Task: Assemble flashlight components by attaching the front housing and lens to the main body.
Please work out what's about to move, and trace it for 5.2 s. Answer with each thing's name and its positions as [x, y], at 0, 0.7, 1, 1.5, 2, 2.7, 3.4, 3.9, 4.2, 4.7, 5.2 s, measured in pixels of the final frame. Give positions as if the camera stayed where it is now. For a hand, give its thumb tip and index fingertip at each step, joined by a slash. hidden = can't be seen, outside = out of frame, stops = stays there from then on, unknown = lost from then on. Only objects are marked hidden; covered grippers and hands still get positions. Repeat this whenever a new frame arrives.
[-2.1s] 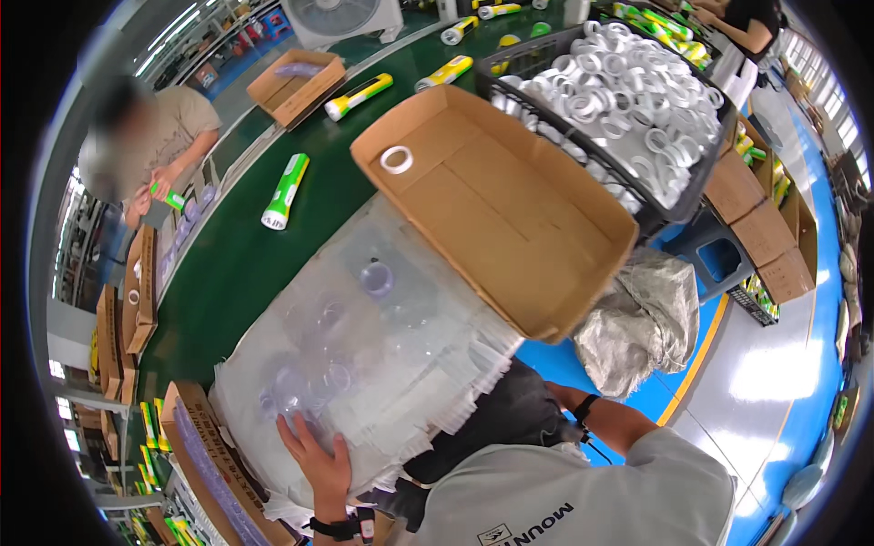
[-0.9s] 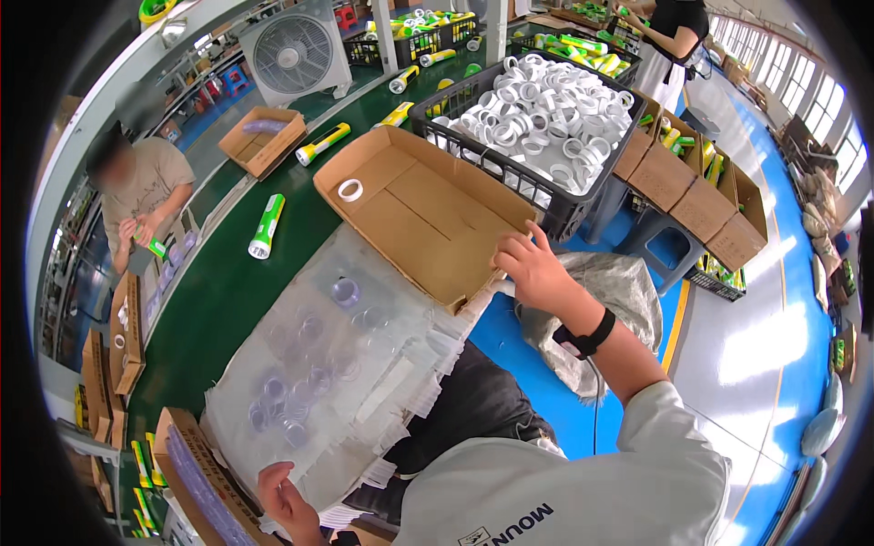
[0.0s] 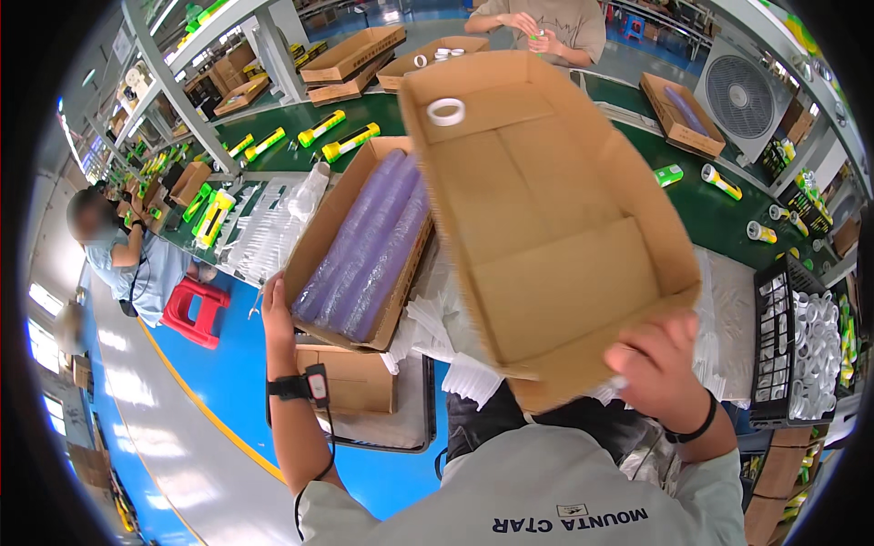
shallow cardboard tray: [539, 225] [374, 214] [339, 215] [380, 200] [380, 200] [380, 200] [380, 200] [380, 200] [380, 200] [380, 200] [354, 186]
black crate of white rings: [799, 341] [799, 341] [799, 341] [799, 341] [803, 357] [799, 349] [805, 363] [803, 342] [794, 346] stops
white plastic ring: [445, 111] [365, 145] [365, 140] [392, 139] [392, 139] [392, 139] [392, 139] [392, 139] [392, 139] [392, 139] [356, 112]
left hand: [272, 284]/[273, 274] [266, 314]/[257, 289] [228, 286]/[221, 259] [449, 310]/[423, 268] [633, 387]/[661, 365] [654, 409]/[686, 387] [652, 408]/[682, 386] [648, 383]/[675, 363] [505, 295]/[516, 249] [367, 284]/[361, 251] [363, 302]/[339, 329]
right hand: [612, 361]/[614, 357] [301, 387]/[282, 368] [425, 419]/[400, 401] [645, 411]/[644, 395] [771, 417]/[778, 405] [748, 400]/[759, 386] [731, 461]/[752, 436] [733, 430]/[756, 419] [678, 324]/[691, 287] [678, 306]/[678, 279] [667, 284]/[668, 250]

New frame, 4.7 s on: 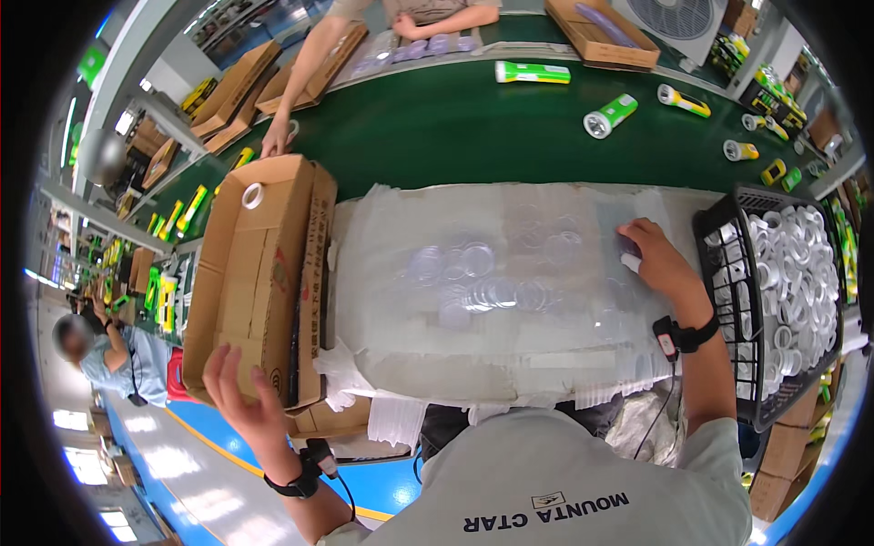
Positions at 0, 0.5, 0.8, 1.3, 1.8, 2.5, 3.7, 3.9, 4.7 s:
shallow cardboard tray: [253, 280] [235, 270] [260, 271] [311, 280] [352, 264] [285, 286] [264, 295] [257, 301] [248, 299]
white plastic ring: [253, 195] [217, 189] [250, 199] [410, 171] [443, 165] [341, 190] [273, 242] [269, 251] [247, 255]
long purple sleeve of lenses: hidden hidden hidden hidden [235, 260] [119, 370] [181, 303] [179, 320] [160, 295]
left hand: [266, 370]/[246, 349] [278, 376]/[269, 407] [306, 370]/[295, 396] [233, 382]/[209, 366] [281, 311]/[271, 283] [165, 357]/[163, 336] [231, 355]/[195, 322] [214, 337]/[192, 300] [191, 332]/[172, 315]
right hand: [628, 263]/[622, 231] [591, 264]/[581, 224] [482, 314]/[445, 277] [412, 314]/[402, 320] [465, 296]/[447, 309] [369, 310]/[355, 322] [298, 328]/[287, 333] [300, 333]/[291, 335] [335, 289]/[301, 290]

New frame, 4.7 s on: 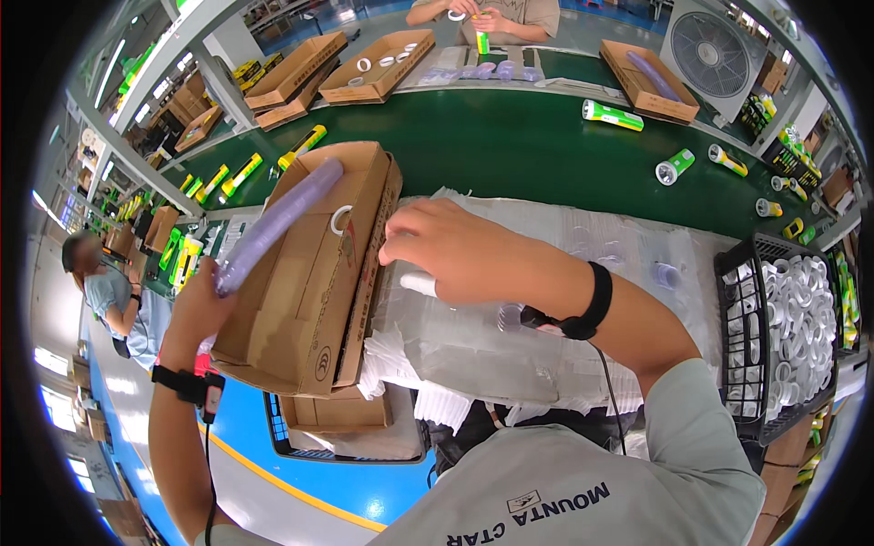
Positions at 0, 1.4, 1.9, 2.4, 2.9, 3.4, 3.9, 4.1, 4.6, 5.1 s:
white plastic ring: [341, 220] [351, 237] [556, 132] hidden hidden hidden hidden hidden hidden hidden
long purple sleeve of lenses: [276, 221] [387, 293] [421, 218] stops
left hand: [231, 294]/[212, 272] [400, 367]/[401, 342] [338, 365]/[290, 342] [519, 349]/[511, 320] [563, 341]/[558, 328] [587, 343]/[589, 335] [579, 352]/[598, 348] [587, 356]/[599, 355] [766, 386]/[780, 323] [743, 360]/[746, 354]
right hand: [426, 272]/[395, 265] [354, 230]/[350, 226] [586, 154]/[565, 116] [818, 334]/[821, 307] [801, 308]/[798, 293] [765, 334]/[761, 327] [767, 279]/[764, 266] [776, 279]/[770, 263] [823, 342]/[822, 317] [789, 362]/[783, 347]

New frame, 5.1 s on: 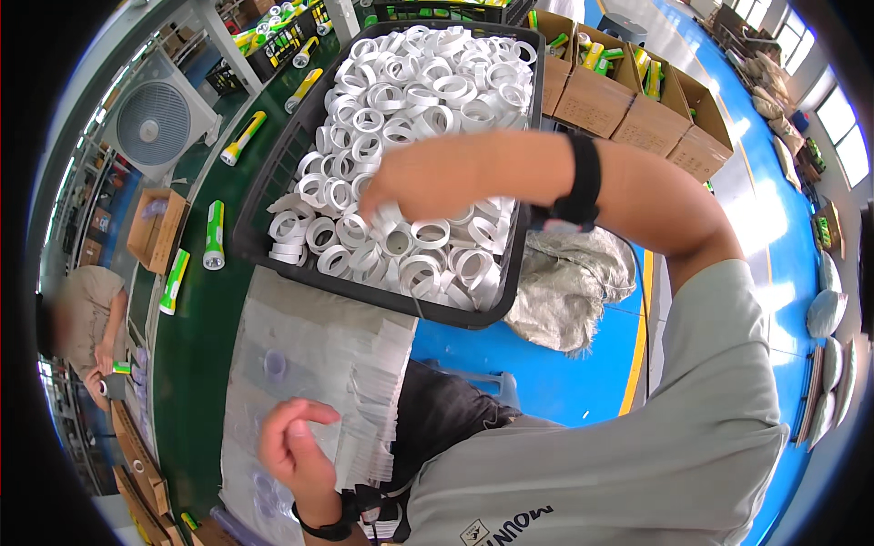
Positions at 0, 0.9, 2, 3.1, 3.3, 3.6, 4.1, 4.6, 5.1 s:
left hand: [299, 422]/[301, 401] [235, 515]/[257, 486] [319, 336]/[345, 221] [441, 460]/[423, 430] [377, 489]/[372, 478] [366, 532]/[358, 521] outside [207, 543]/[204, 543] [173, 535]/[160, 526]
right hand: [395, 209]/[371, 219] [421, 194]/[405, 196] unknown

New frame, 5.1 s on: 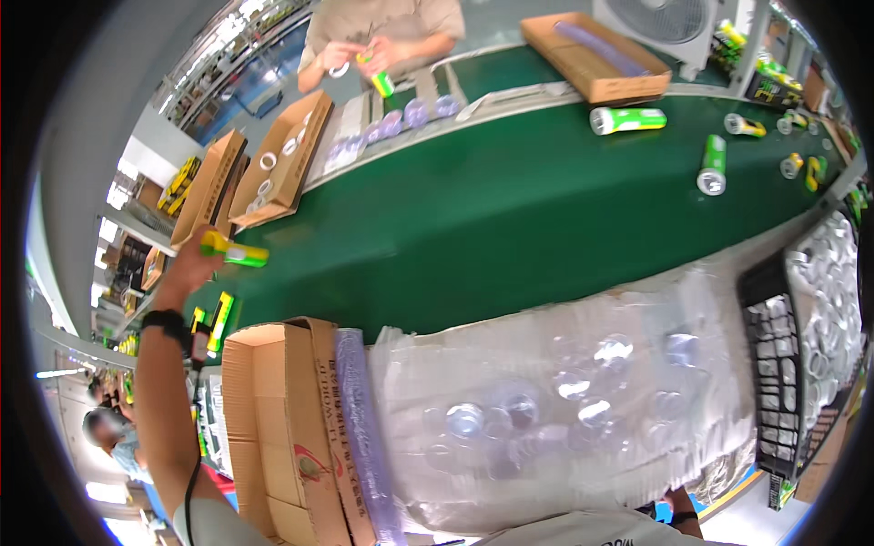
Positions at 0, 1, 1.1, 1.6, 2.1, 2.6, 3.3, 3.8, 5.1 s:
yellow and green flashlight: [232, 251] [569, 523] [571, 523] [605, 519] [608, 509] [616, 501] [605, 516] stops
clear round lens: hidden hidden hidden hidden [681, 407] [635, 521] [626, 533] [631, 531] [614, 525]
left hand: [219, 260]/[215, 233] outside outside/[621, 540] [621, 544]/[640, 511] outside/[645, 498] outside/[654, 483] outside/[635, 507] outside/[637, 498] outside/[613, 488]
right hand: [643, 480]/[641, 476] [586, 522]/[578, 503] [583, 521]/[573, 504] [645, 434]/[636, 407] [680, 405]/[684, 370] [675, 534]/[649, 528] [668, 528]/[654, 531] [655, 530]/[660, 487] [828, 376]/[818, 342]

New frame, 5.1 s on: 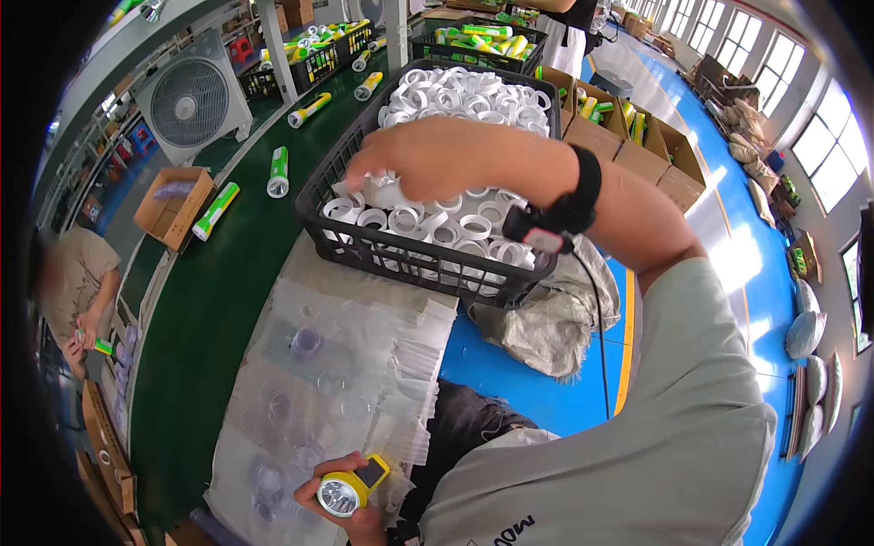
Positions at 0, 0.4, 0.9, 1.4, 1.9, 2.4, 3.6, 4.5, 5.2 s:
yellow and green flashlight: [350, 487] [333, 490] [330, 485] [330, 489] [330, 498] [344, 495] [355, 479] [351, 472] [343, 450]
clear round lens: [339, 495] [320, 499] [330, 486] [330, 490] [329, 501] [344, 498] [349, 484] [350, 466] [343, 444]
white plastic ring: hidden hidden [474, 166] [382, 380] [370, 445] [368, 465] [341, 491] [347, 468] [341, 445]
left hand: [363, 510]/[318, 472] [345, 508]/[303, 478] [359, 506]/[308, 467] [358, 507]/[310, 469] [355, 522]/[307, 480] [367, 515]/[310, 477] [377, 493]/[348, 483] [364, 486]/[347, 467] [370, 475]/[350, 451]
right hand: [408, 200]/[367, 203] [481, 191]/[457, 182] [490, 160]/[465, 166] [413, 371]/[346, 368] [397, 444]/[335, 451] [411, 469]/[348, 490] [401, 475]/[288, 488] [352, 474]/[315, 453] [348, 454]/[324, 432]

